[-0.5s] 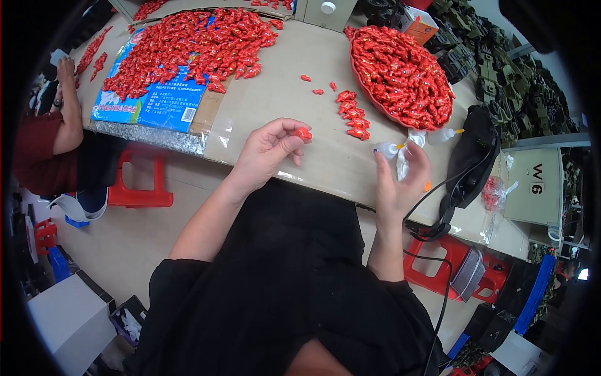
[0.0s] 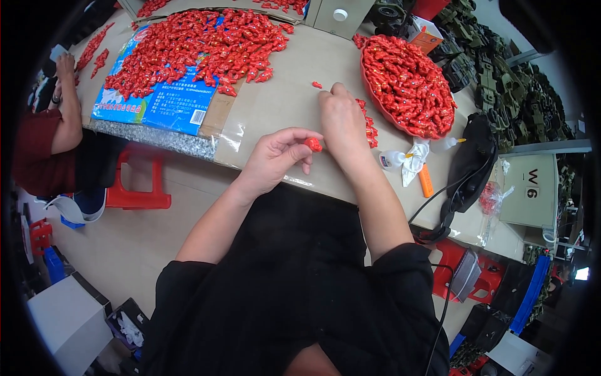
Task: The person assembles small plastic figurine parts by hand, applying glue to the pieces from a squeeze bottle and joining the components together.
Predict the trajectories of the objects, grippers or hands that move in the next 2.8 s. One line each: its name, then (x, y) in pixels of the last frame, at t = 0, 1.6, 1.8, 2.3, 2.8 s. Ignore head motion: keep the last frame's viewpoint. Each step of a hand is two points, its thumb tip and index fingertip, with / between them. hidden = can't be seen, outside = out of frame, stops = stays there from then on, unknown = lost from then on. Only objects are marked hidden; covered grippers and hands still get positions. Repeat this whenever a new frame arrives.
red plastic figurine body: (314, 145) (332, 168) stops
left hand: (310, 148)/(322, 140) (327, 169)/(339, 162) stops
right hand: (332, 112)/(332, 105) (347, 176)/(349, 173) (348, 176)/(349, 174) (346, 175)/(348, 174) (342, 173)/(343, 173)

